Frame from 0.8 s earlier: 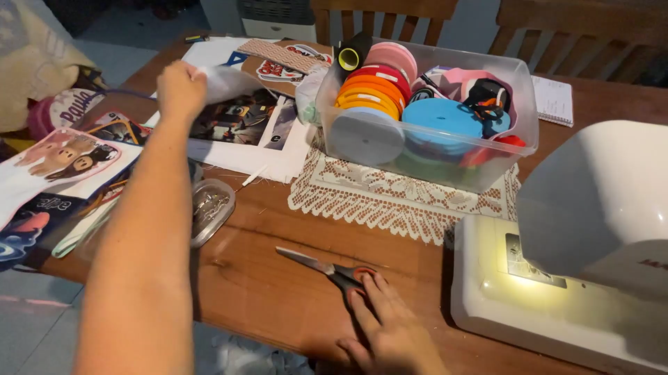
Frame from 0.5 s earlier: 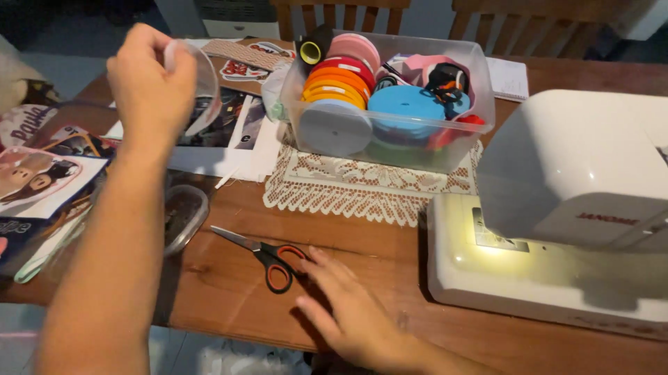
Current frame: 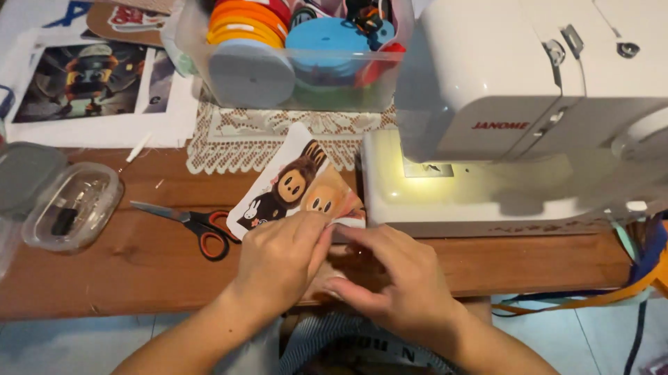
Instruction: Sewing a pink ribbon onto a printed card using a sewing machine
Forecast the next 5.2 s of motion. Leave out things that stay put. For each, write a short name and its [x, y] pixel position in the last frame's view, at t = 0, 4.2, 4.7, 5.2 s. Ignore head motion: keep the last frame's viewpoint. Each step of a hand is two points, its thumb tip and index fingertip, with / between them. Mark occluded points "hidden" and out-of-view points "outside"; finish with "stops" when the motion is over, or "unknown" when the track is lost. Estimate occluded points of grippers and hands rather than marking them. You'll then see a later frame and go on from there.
printed card with three bunny characters: [297, 190] [285, 214] stops
right hand: [327, 281]/[340, 228] outside unknown

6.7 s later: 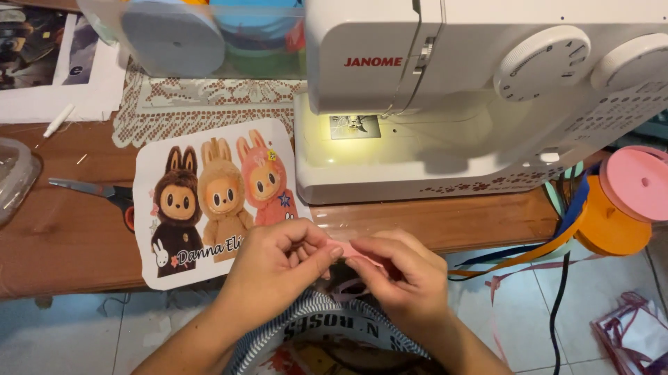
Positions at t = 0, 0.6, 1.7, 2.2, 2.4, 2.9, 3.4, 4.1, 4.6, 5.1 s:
printed card with three bunny characters: [217, 200] [217, 200] [217, 200] [217, 200] [217, 200] [217, 200] [228, 207] [223, 194] [252, 215] [260, 222]
pink ribbon: [347, 251] [357, 240] [420, 301] [405, 297] [399, 296] [385, 292] [350, 237] [263, 201] [338, 190] [332, 192]
left hand: [339, 251]/[335, 256] [352, 236]/[371, 227] unknown
right hand: [350, 257]/[356, 244] [371, 249]/[364, 246] [466, 289]/[472, 282] unknown

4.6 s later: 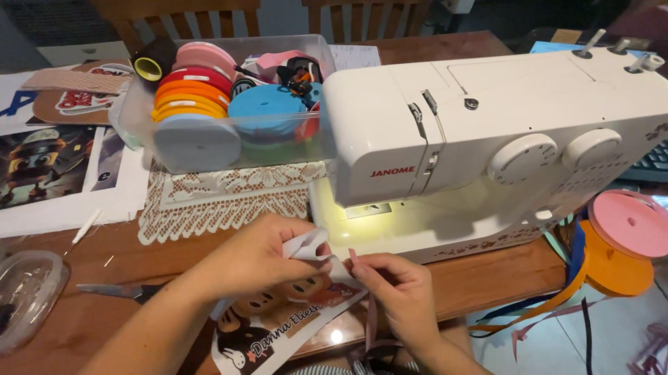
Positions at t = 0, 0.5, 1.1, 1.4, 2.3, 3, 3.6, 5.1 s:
printed card with three bunny characters: [284, 307] [292, 313] [300, 313] [309, 309] [320, 269] [316, 273] [313, 265] [310, 239]
pink ribbon: [360, 273] [355, 275] [354, 277] [365, 290] [375, 297] [387, 286] [386, 282] [380, 253]
left hand: [328, 271]/[324, 271] [335, 275]/[332, 278] [345, 278]/[334, 276] [351, 259]/[338, 266] [364, 217]/[346, 210] [303, 191]/[298, 188] [305, 193]/[303, 188] [362, 264]/[366, 231]
right hand: [356, 272]/[351, 263] [354, 276]/[349, 269] [352, 281]/[350, 281] [356, 277]/[353, 275] [366, 241]/[372, 236] [375, 233]/[391, 251] [376, 226]/[391, 247] [386, 261]/[380, 238]

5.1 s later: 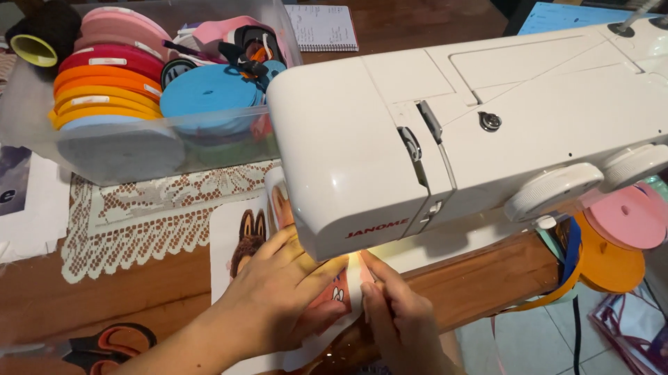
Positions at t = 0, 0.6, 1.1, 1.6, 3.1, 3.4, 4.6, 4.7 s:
printed card with three bunny characters: [280, 266] [283, 270] [289, 267] [287, 261] [283, 256] [281, 256] [279, 250] [277, 251]
pink ribbon: [365, 276] [354, 285] [380, 308] [381, 310] [370, 272] [369, 277] [353, 279] [354, 279]
left hand: [344, 301]/[347, 260] [350, 324]/[350, 266] [352, 340]/[356, 258] [353, 336]/[355, 261] [352, 339]/[351, 260] [352, 349]/[352, 263] [357, 335]/[354, 258] [351, 330]/[350, 256]

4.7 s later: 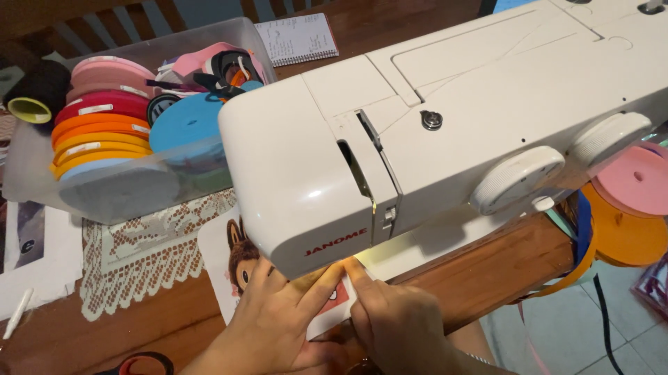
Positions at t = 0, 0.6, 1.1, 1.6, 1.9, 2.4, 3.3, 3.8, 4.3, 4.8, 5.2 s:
printed card with three bunny characters: [269, 269] [261, 254] [259, 254] [258, 252] [257, 249] [252, 247] [252, 244] [255, 244] [251, 248] stops
pink ribbon: [351, 286] hidden hidden hidden hidden hidden hidden hidden hidden [350, 274] [310, 238]
left hand: [350, 339]/[339, 266] [348, 339]/[336, 270] [350, 348]/[340, 269] [351, 347]/[344, 269] [346, 340]/[337, 267] [346, 335]/[332, 274] [338, 332]/[339, 268] [335, 336]/[330, 269] [347, 340]/[329, 266] [354, 348]/[330, 267] [354, 352]/[330, 259]
right hand: [366, 299]/[355, 258] [368, 279]/[372, 301] [366, 299]/[361, 259] [373, 300]/[361, 258] [361, 293]/[365, 259] [364, 276]/[377, 289] [365, 293]/[357, 264] [360, 289]/[368, 295] [359, 271]/[367, 284] [353, 285]/[352, 274] [355, 286]/[360, 294]

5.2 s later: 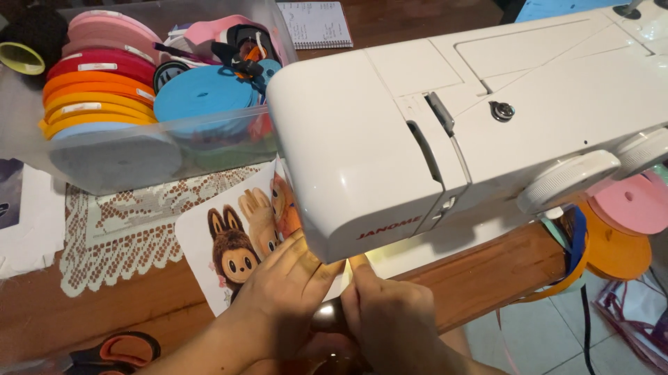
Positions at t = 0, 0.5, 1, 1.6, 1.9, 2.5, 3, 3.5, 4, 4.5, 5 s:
printed card with three bunny characters: [261, 237] [265, 258] [262, 262] [265, 265] [272, 281] [279, 288] [278, 290] [285, 287] [294, 294] stops
pink ribbon: [319, 229] [273, 180] [358, 266] [274, 186] [269, 199] [360, 267] [272, 196] [264, 201] [261, 208] stops
left hand: [365, 347]/[345, 252] [381, 338]/[350, 251] [380, 354]/[347, 258] [366, 365]/[351, 259] [385, 367]/[353, 261] [353, 333]/[345, 267] [347, 333]/[349, 261] [359, 336]/[357, 261] [364, 333]/[354, 263] stops
right hand: [359, 281]/[363, 289] [364, 270]/[372, 286] [366, 281]/[375, 294] [358, 290]/[358, 295] [359, 270]/[372, 283] [368, 280]/[360, 253] [364, 279]/[361, 251] [371, 276]/[367, 261] [379, 271]/[385, 279] [370, 290]/[366, 253] [374, 283]/[363, 250]

